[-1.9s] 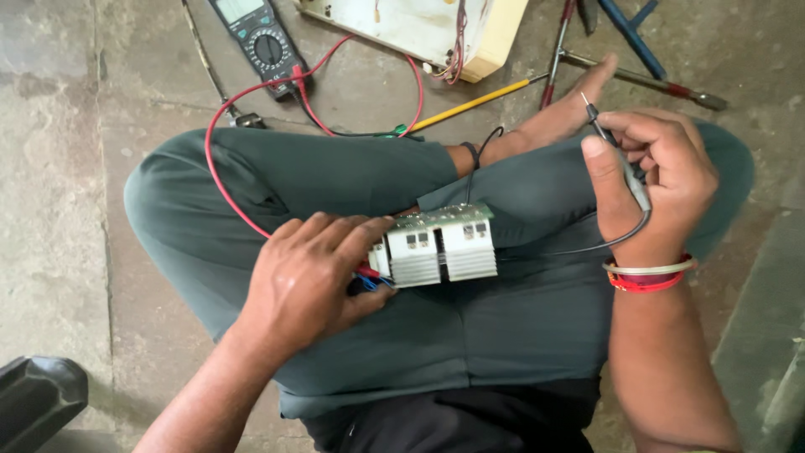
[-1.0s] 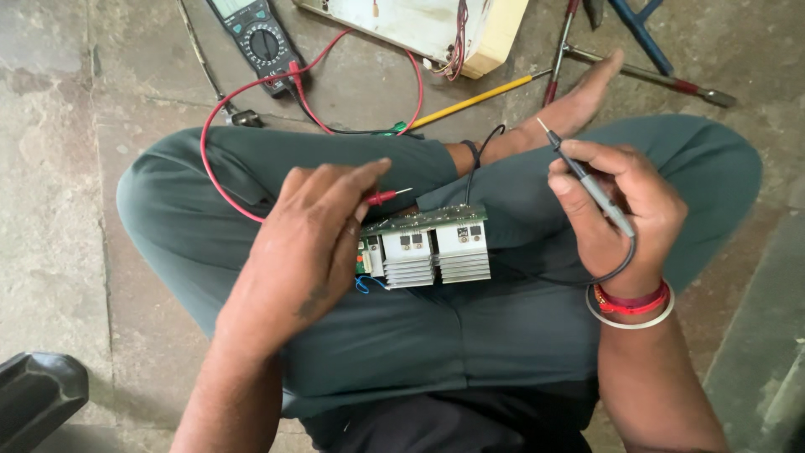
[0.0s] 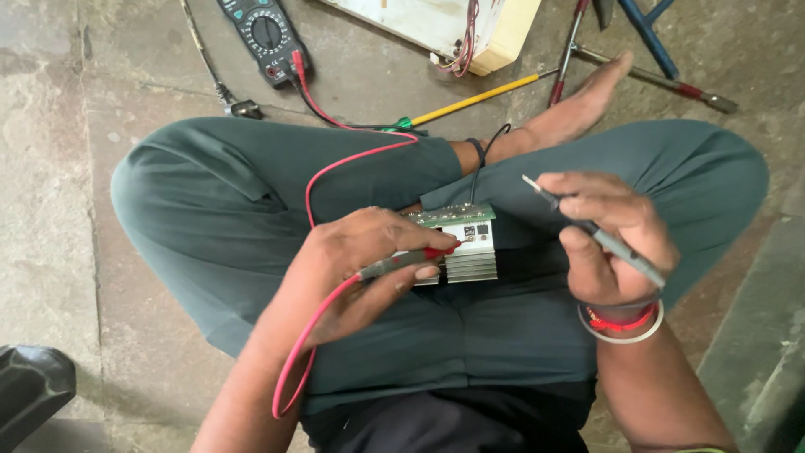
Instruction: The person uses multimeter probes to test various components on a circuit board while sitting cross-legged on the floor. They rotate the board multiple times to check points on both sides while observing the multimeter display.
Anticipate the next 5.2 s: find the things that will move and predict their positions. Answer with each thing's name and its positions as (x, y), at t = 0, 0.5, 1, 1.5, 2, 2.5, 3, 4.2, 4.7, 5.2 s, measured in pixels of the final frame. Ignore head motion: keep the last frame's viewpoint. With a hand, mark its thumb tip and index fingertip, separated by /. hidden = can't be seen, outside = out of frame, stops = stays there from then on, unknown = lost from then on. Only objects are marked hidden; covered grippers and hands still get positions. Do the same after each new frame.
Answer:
green circuit board with aluminium heatsinks: (434, 239) (409, 253) (453, 257) (444, 256) (433, 253) (431, 253) (430, 255) (426, 259) (430, 248) (421, 247)
red multimeter probe: (413, 258) (482, 322) (476, 333) (405, 249) (414, 250) (415, 258) (414, 259) hidden (423, 290) (409, 280)
black and grey multimeter probe: (601, 237) (640, 127) (763, 97) (684, 173) (588, 244) (536, 274) (535, 273) hidden (555, 304) (544, 299)
left hand: (422, 278)/(442, 243) (472, 323)/(481, 303) (476, 328)/(490, 313) (446, 273)/(450, 251) (434, 265)/(436, 239) (442, 269)/(435, 247) (442, 267)/(435, 248) (430, 292)/(433, 271) (427, 301)/(438, 264) (426, 284)/(430, 257)
right hand: (564, 226)/(576, 202) (605, 101)/(601, 72) (738, 73)/(776, 47) (673, 186)/(647, 118) (557, 233)/(549, 207) (496, 257)/(501, 248) (492, 256)/(497, 246) (525, 263)/(526, 254) (514, 279)/(509, 276) (496, 279)/(497, 271)

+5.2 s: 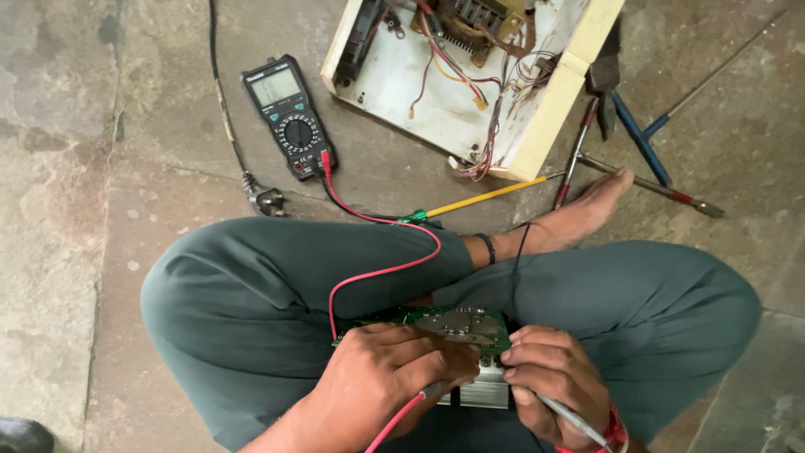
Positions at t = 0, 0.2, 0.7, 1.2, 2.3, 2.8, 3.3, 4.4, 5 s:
red multimeter probe: (438, 386) (438, 388) (440, 392) (439, 391) (441, 397) (441, 403) (439, 403) stops
left hand: (452, 389)/(460, 366) (451, 392)/(458, 368) (448, 396)/(453, 370) (453, 393)/(459, 373) (441, 401)/(454, 373) stops

